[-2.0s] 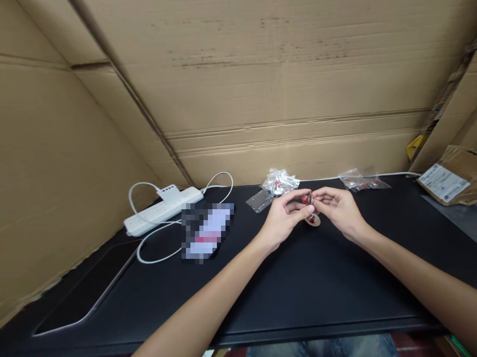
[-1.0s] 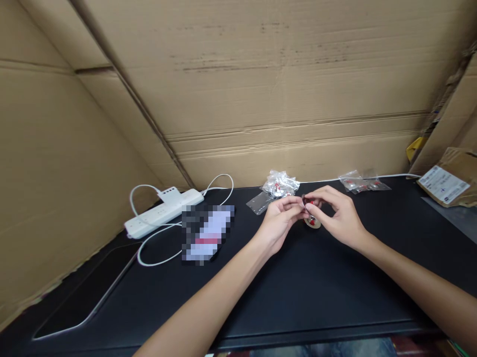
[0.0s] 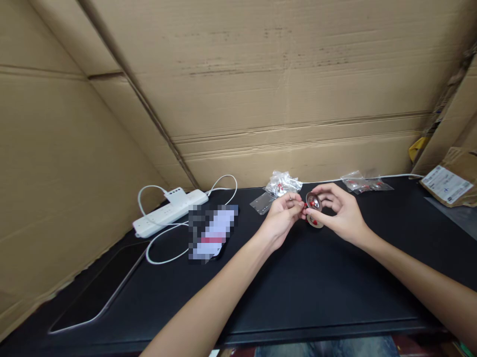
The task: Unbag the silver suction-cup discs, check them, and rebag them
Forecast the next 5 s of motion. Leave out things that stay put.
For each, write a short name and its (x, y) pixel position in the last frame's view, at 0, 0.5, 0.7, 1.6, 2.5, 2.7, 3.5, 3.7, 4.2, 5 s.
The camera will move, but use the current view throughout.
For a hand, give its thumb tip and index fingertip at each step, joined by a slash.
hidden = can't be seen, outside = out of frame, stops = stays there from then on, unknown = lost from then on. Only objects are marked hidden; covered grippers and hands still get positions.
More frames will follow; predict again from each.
silver disc with red center: (313, 202) (307, 211) (311, 205) (323, 199) (320, 191) (313, 199) (311, 198) (311, 199) (311, 199) (314, 202)
silver disc with red center: (315, 221) hidden hidden (314, 221) (308, 207) (308, 207) (309, 201) (309, 202) (309, 202) (313, 205)
left hand: (309, 204)/(302, 202) (306, 209)/(300, 202) (304, 208)/(302, 201) (317, 222)/(316, 219) (300, 199)/(311, 204) (302, 203)/(312, 206) (304, 200)/(306, 198) (305, 199)/(305, 197) (305, 199)/(308, 195) (308, 200)/(311, 202)
right hand: (308, 213)/(313, 193) (309, 210)/(311, 210) (311, 205)/(314, 205) (322, 196)/(324, 198) (322, 192)/(317, 188) (318, 204)/(306, 197) (313, 207)/(306, 195) (312, 206)/(306, 195) (312, 208)/(306, 190) (312, 208)/(307, 198)

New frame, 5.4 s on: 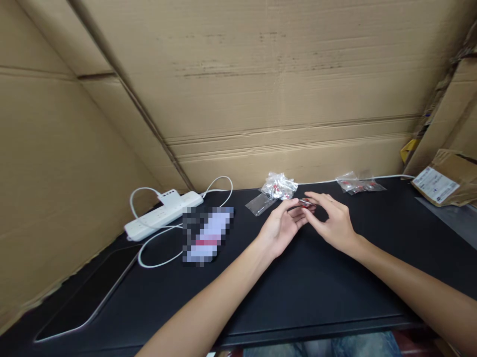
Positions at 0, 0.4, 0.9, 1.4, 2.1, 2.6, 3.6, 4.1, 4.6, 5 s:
silver disc with red center: (307, 202) (308, 197) (314, 194) (311, 196) (304, 205) (302, 209) (309, 214) (311, 215) (308, 205) (308, 214)
small clear zip bag: (259, 204) (259, 204) (259, 194) (271, 215) (280, 213) (286, 230) (300, 230) (303, 232) (305, 224) (307, 230)
left hand: (299, 199)/(306, 200) (296, 192)/(303, 204) (262, 190)/(266, 185) (277, 201)/(276, 203) (285, 225)/(279, 211) (304, 227)/(296, 211) (308, 220)/(312, 203) (314, 218)/(311, 207) (312, 214)/(311, 208) (317, 220)/(315, 211)
right hand: (308, 209)/(302, 196) (310, 206)/(305, 199) (311, 199)/(310, 200) (308, 202)/(308, 202) (302, 211)/(301, 213) (302, 217)/(306, 223) (314, 221)/(309, 221) (315, 218)/(311, 218) (313, 207)/(310, 202) (312, 216)/(309, 214)

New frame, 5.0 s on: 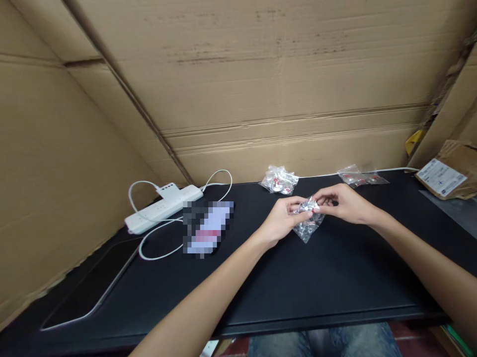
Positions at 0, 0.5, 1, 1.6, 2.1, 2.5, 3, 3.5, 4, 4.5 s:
silver disc with red center: (309, 207) (306, 203) (313, 207) (307, 212) (307, 209) (307, 213) (306, 211) (307, 212) (306, 217) (310, 218)
small clear zip bag: (308, 223) (308, 210) (313, 204) (307, 208) (308, 206) (308, 210) (307, 209) (307, 210) (307, 214) (311, 217)
left hand: (318, 214)/(316, 205) (314, 207)/(308, 197) (308, 202)/(306, 198) (301, 197)/(300, 196) (300, 195)/(296, 194) (299, 197)/(298, 190) (299, 197)/(299, 196) (300, 196)/(299, 192) (305, 202)/(304, 205) (309, 205)/(310, 208)
right hand: (313, 210)/(310, 207) (318, 189)/(317, 188) (314, 195)/(316, 199) (314, 197)/(316, 196) (316, 192)/(317, 190) (316, 194)/(313, 191) (315, 194)/(312, 192) (312, 196)/(311, 190) (310, 202)/(311, 200) (310, 207)/(309, 202)

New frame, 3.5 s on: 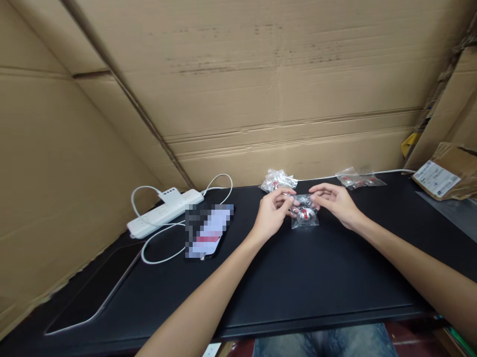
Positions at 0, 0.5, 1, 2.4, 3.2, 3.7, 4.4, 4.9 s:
small clear zip bag: (305, 212) (305, 216) (308, 219) (302, 202) (357, 176) (364, 173) stops
small clear zip bag: hidden hidden hidden hidden hidden hidden (281, 186) (294, 192)
left hand: (298, 198)/(298, 195) (303, 205)/(302, 207) (307, 208)/(308, 210) (295, 194)/(296, 196) (297, 197)/(299, 201) (298, 198)/(301, 204) (291, 208)/(284, 191) (301, 212)/(302, 203)
right hand: (310, 198)/(309, 192) (308, 204)/(309, 202) (308, 209)/(308, 205) (306, 210)/(307, 207) (363, 177)/(368, 176) (359, 178)/(363, 178) (323, 192)/(320, 185) (305, 213)/(298, 200)

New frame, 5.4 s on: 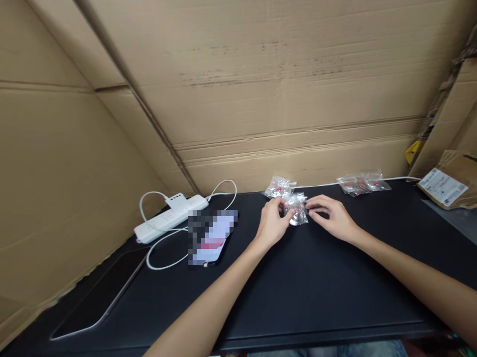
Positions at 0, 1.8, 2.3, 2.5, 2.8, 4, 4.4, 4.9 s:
small clear zip bag: (297, 209) (304, 219) (306, 220) (304, 220) (302, 217) (297, 207) (295, 201) (299, 201)
silver disc with red center: hidden (304, 228) (306, 230) (305, 230) (302, 225) (300, 215) (305, 208) (330, 197)
silver disc with red center: hidden hidden hidden hidden hidden hidden (305, 208) (330, 197)
left hand: (294, 210)/(289, 210) (300, 204)/(303, 216) (300, 204)/(304, 216) (300, 204)/(305, 215) (298, 200)/(304, 213) (293, 195)/(298, 197) (281, 189)/(282, 188) (292, 202)/(286, 204)

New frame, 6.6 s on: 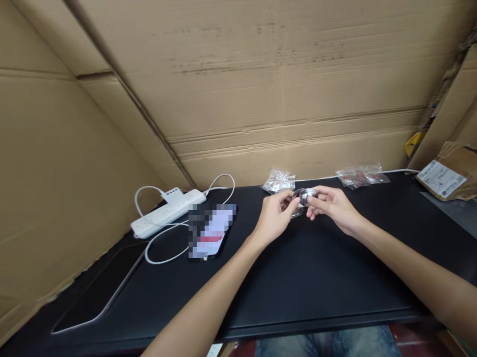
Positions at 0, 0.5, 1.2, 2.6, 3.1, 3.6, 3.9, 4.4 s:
silver disc with red center: (310, 196) (322, 197) (320, 205) (320, 205) (320, 205) (320, 205) (321, 204) (320, 199)
silver disc with red center: (301, 196) (294, 200) (300, 200) (295, 195) (315, 228) stops
left hand: (300, 200)/(303, 203) (294, 198)/(295, 199) (306, 204)/(310, 205) (302, 195)/(297, 192) (322, 241)/(317, 231) (321, 240)/(319, 230) (323, 234)/(320, 228) (314, 213)/(314, 211)
right hand: (305, 201)/(305, 198) (323, 198)/(315, 198) (307, 208)/(303, 208) (320, 197)/(325, 196) (323, 192)/(328, 189) (327, 190)/(332, 194) (320, 202)/(321, 203) (318, 194)/(321, 200)

